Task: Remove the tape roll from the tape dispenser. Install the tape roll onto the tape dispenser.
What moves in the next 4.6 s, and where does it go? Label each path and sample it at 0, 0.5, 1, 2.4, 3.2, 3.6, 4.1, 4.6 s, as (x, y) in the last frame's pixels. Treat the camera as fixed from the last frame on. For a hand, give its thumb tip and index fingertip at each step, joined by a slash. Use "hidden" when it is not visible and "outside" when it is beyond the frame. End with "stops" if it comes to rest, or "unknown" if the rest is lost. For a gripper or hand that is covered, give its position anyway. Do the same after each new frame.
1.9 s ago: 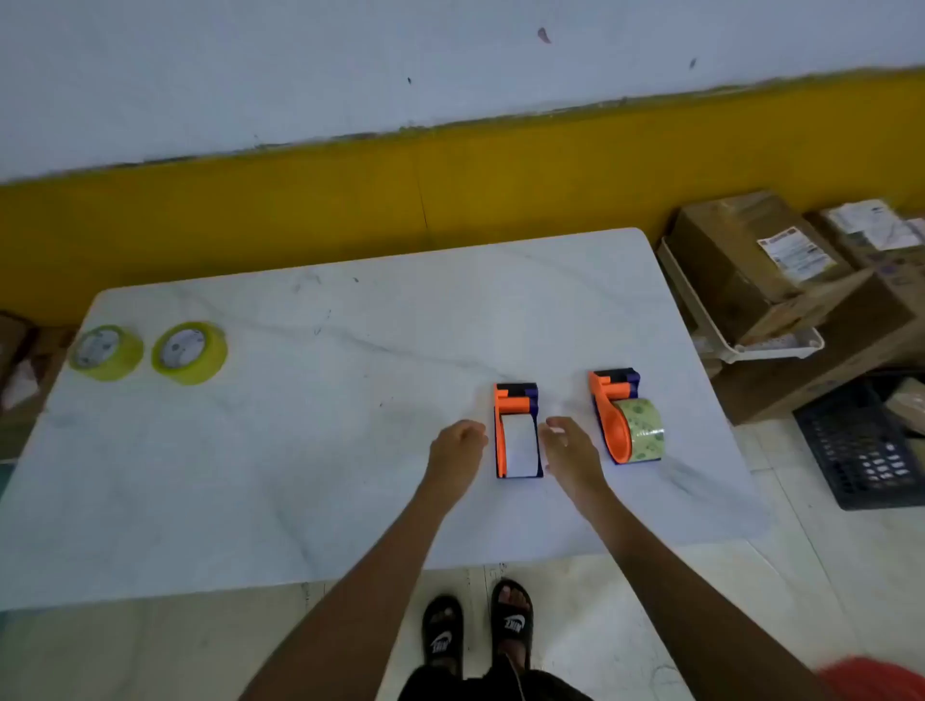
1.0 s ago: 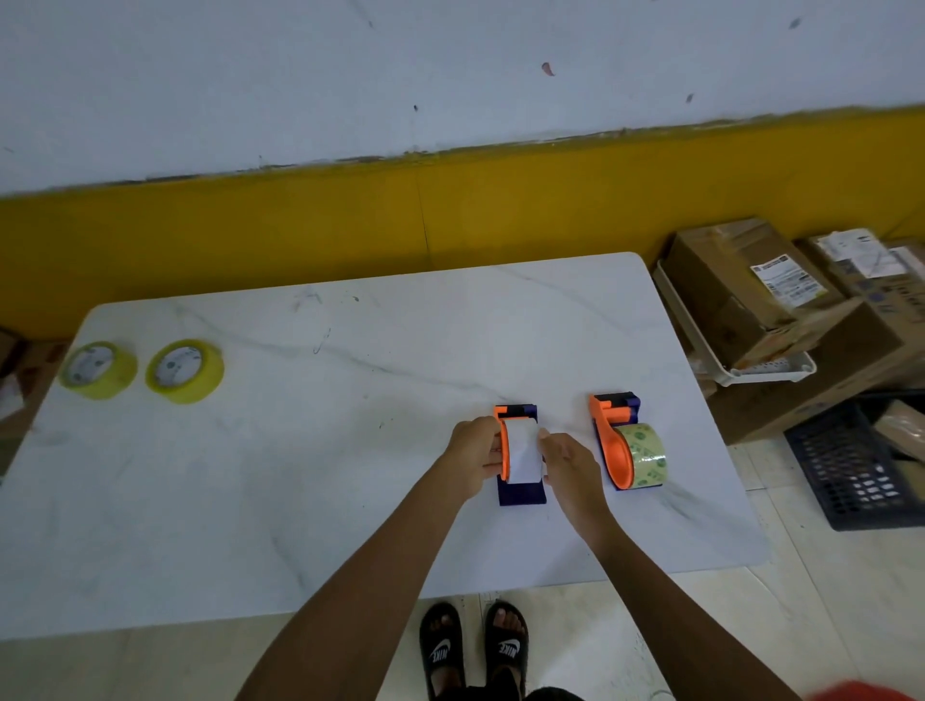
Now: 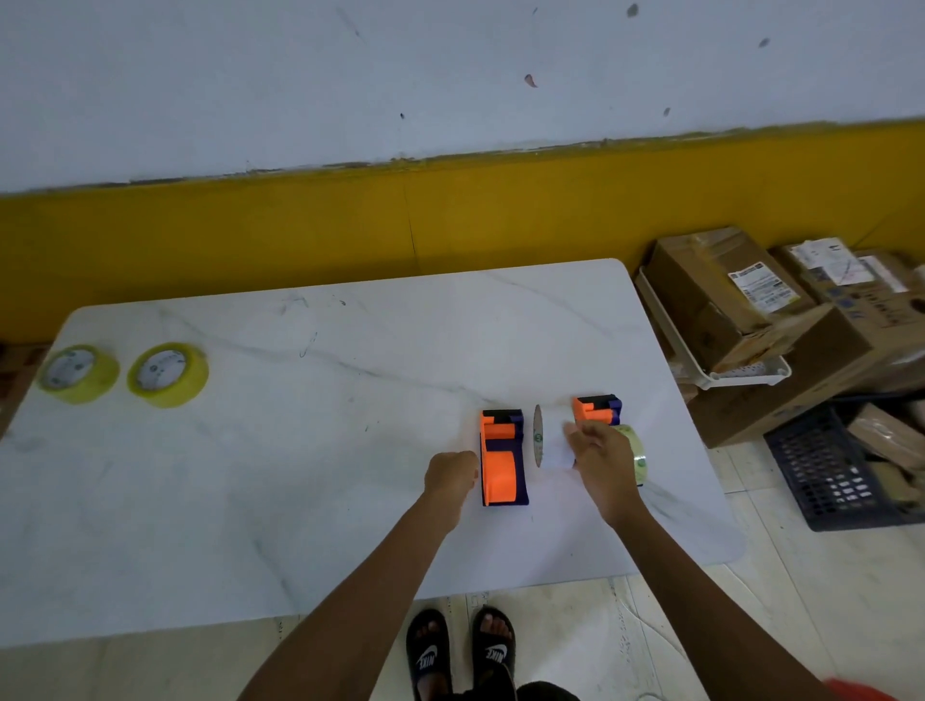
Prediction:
white tape roll: (555, 437) (444, 363) (258, 344) (247, 361) stops
yellow tape roll: (168, 374) (168, 374) (168, 374) (168, 374) (161, 362) (143, 302) (242, 273) (481, 404)
left hand: (469, 469)/(477, 473) (429, 360)/(441, 371) (233, 333)/(249, 332) (237, 395)/(244, 386) (169, 377)/(172, 377) (115, 278)/(126, 285) (216, 246)/(240, 259) (477, 359)/(483, 370)
right hand: (565, 422)/(564, 433) (452, 350)/(447, 363) (251, 324)/(250, 336) (269, 331)/(269, 335) (262, 330)/(256, 334) (137, 265)/(144, 285) (212, 250)/(238, 287) (487, 388)/(482, 407)

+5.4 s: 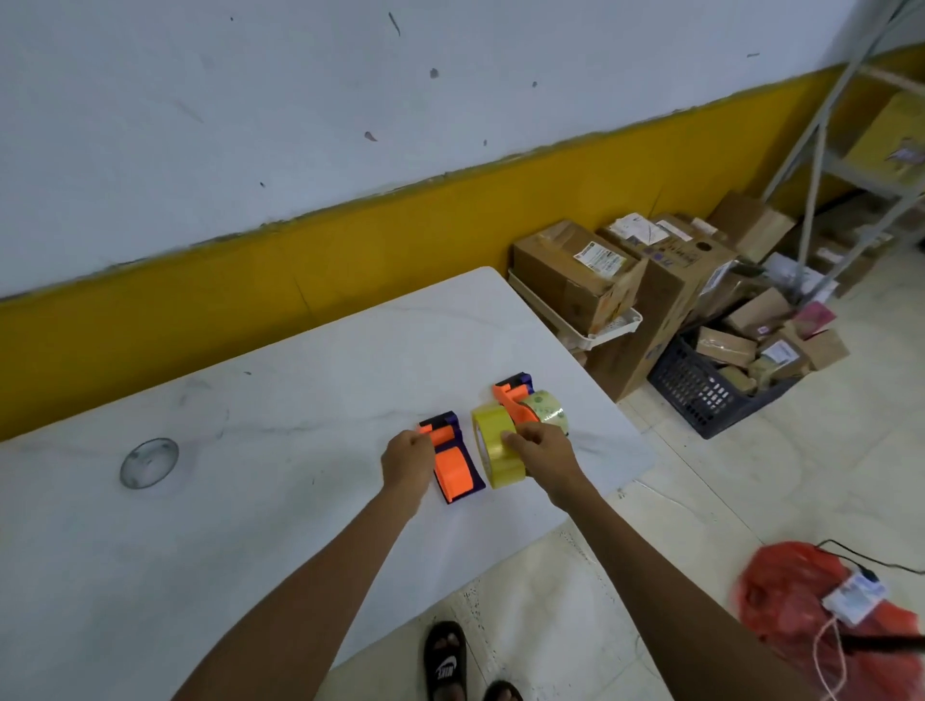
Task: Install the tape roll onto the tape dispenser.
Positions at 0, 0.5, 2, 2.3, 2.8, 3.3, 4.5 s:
yellow tape roll: (499, 444) (472, 445) (439, 440) (436, 452) (425, 470) (400, 440) (422, 447)
orange and blue tape dispenser: (451, 458) (448, 458) (441, 440) (441, 453) (435, 465) (416, 425) (424, 450)
left hand: (423, 448)/(431, 452) (434, 455)/(443, 464) (466, 434)/(433, 455) (457, 445)/(418, 464) (442, 488)/(417, 486) (422, 447)/(398, 440) (437, 418)/(419, 445)
right hand: (503, 434)/(513, 453) (480, 442)/(485, 456) (447, 416)/(452, 422) (453, 402)/(456, 403) (453, 370)/(459, 375) (446, 399)/(427, 397) (449, 441)/(432, 483)

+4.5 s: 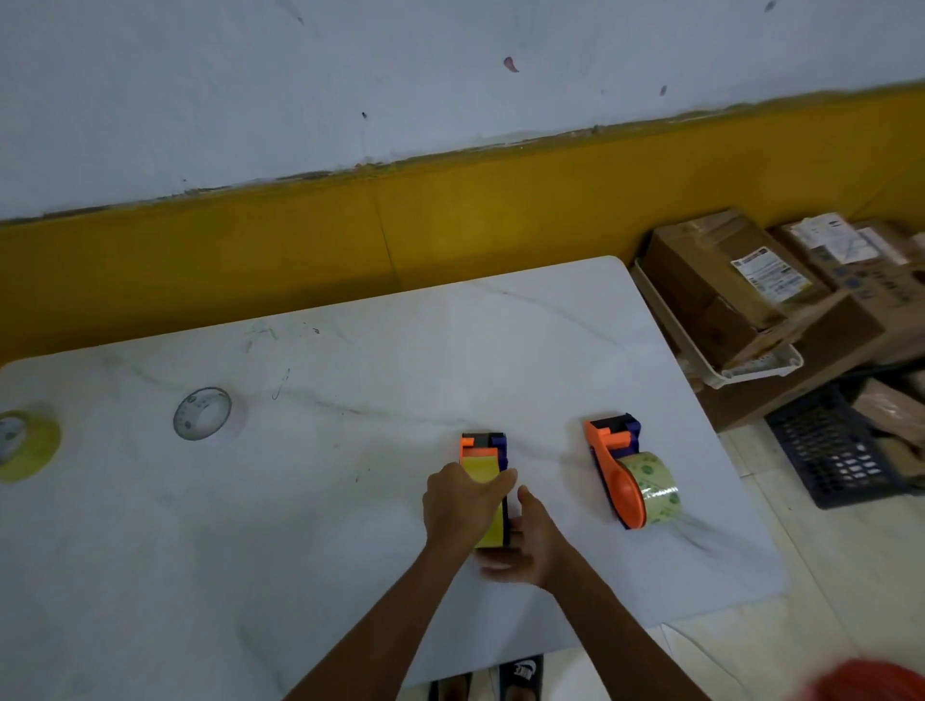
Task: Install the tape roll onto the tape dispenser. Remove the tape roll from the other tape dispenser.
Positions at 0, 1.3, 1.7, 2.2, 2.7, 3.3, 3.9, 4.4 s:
green patterned tape roll: (652, 487) (652, 487) (652, 487) (640, 486) (634, 476) (718, 480) (680, 389) (344, 395)
left hand: (511, 466)/(481, 495) (547, 278)/(535, 307) (630, 405)/(635, 427) (637, 495)/(647, 493) (632, 470)/(641, 465) (632, 479)/(638, 479) (636, 391)/(646, 391) (310, 428)/(334, 418)
right hand: (518, 486)/(486, 528) (637, 305)/(663, 352) (718, 420)/(713, 445) (678, 485)/(662, 497) (666, 461)/(657, 473) (761, 479)/(744, 481) (724, 391)/(708, 394) (353, 398)/(347, 417)

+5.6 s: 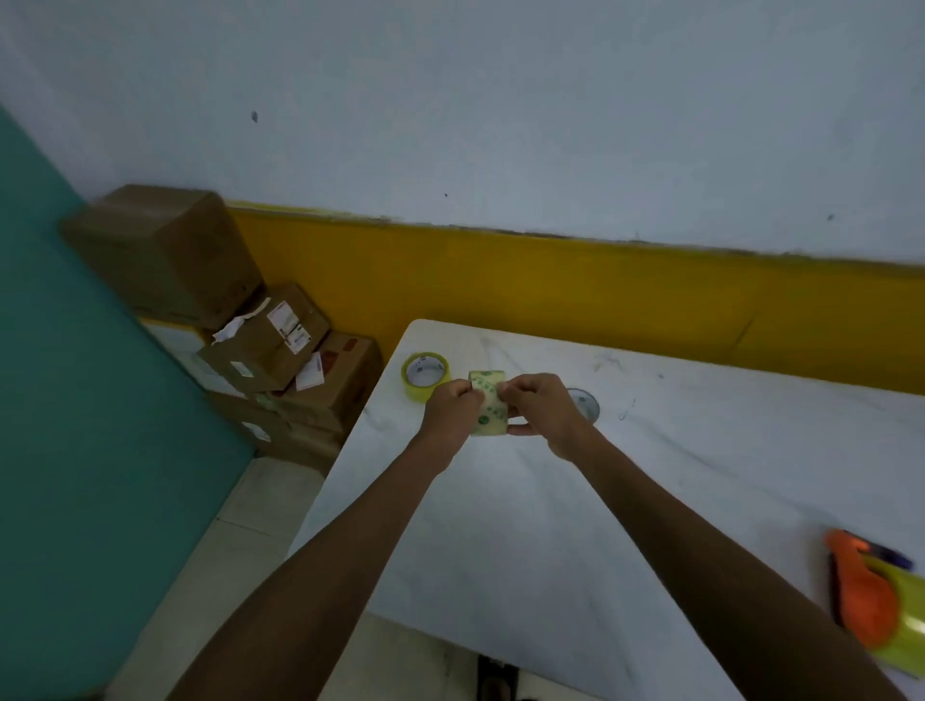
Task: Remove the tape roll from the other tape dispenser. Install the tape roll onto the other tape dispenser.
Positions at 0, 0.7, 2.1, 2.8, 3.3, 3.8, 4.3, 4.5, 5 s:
green patterned tape roll: (488, 402) (480, 372) (482, 397) stops
yellow tape roll: (425, 374) (425, 374) (425, 371) (548, 315) (765, 474) outside outside outside outside
left hand: (478, 395)/(491, 394) (477, 366)/(478, 373) (410, 411)/(419, 399) (540, 306)/(545, 320) (770, 462)/(767, 478) outside outside outside outside
right hand: (503, 387)/(496, 398) (496, 366)/(488, 374) (507, 389)/(493, 392) (544, 304)/(536, 325) (787, 470)/(757, 493) outside outside outside outside

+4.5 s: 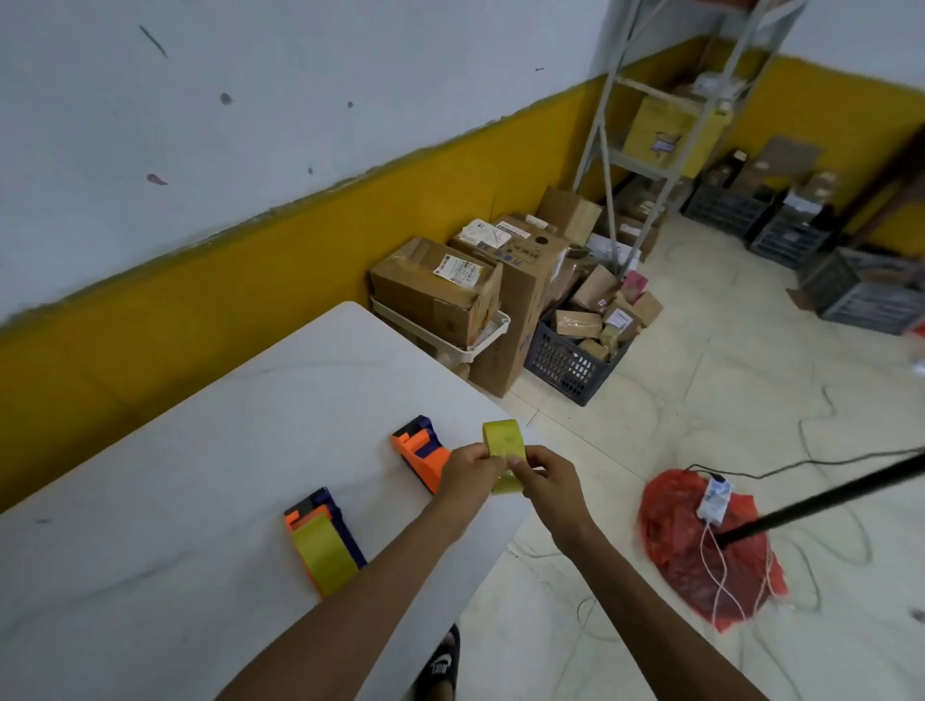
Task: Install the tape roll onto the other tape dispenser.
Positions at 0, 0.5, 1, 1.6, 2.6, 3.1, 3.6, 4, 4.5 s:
yellow tape roll: (504, 455) (486, 407) (475, 408) (467, 437) (453, 460) (450, 464) stops
left hand: (508, 458)/(515, 459) (473, 412)/(483, 417) (448, 415)/(459, 418) (441, 477)/(448, 483) (430, 465)/(438, 485) (413, 458)/(439, 486) (443, 470)/(440, 486) (447, 479)/(439, 491) (424, 457)/(423, 489)
right hand: (513, 455)/(502, 458) (485, 396)/(486, 417) (457, 400)/(482, 407) (446, 422)/(454, 437) (463, 463)/(467, 473) (454, 471)/(469, 481) (435, 442)/(456, 456) (427, 437)/(444, 445) (428, 453)/(425, 456)

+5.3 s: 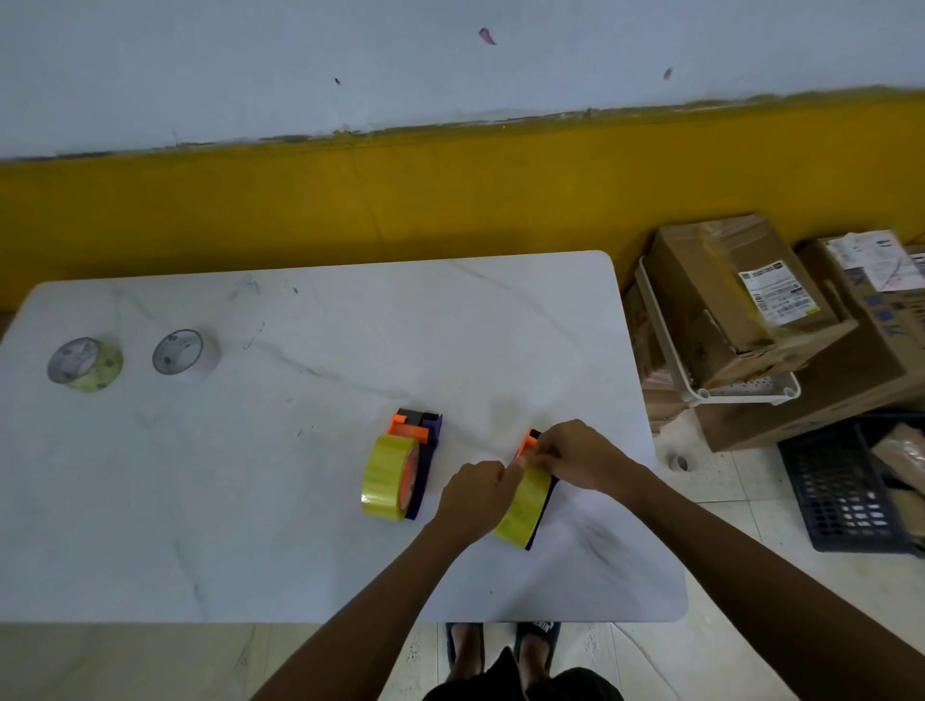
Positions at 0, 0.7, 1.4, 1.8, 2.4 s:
yellow tape roll: (523, 503) (533, 481) (507, 503) (506, 501) (520, 469)
orange and blue tape dispenser: (529, 484) (536, 468) (517, 488) (529, 476) (539, 450)
left hand: (522, 455)/(496, 497) (557, 487)/(507, 474) (515, 535)/(484, 509) (528, 525)/(498, 507) (536, 496)/(518, 480)
right hand: (526, 456)/(555, 470) (544, 434)/(556, 434) (579, 394)/(579, 390) (578, 429)/(577, 437) (554, 451)/(530, 454)

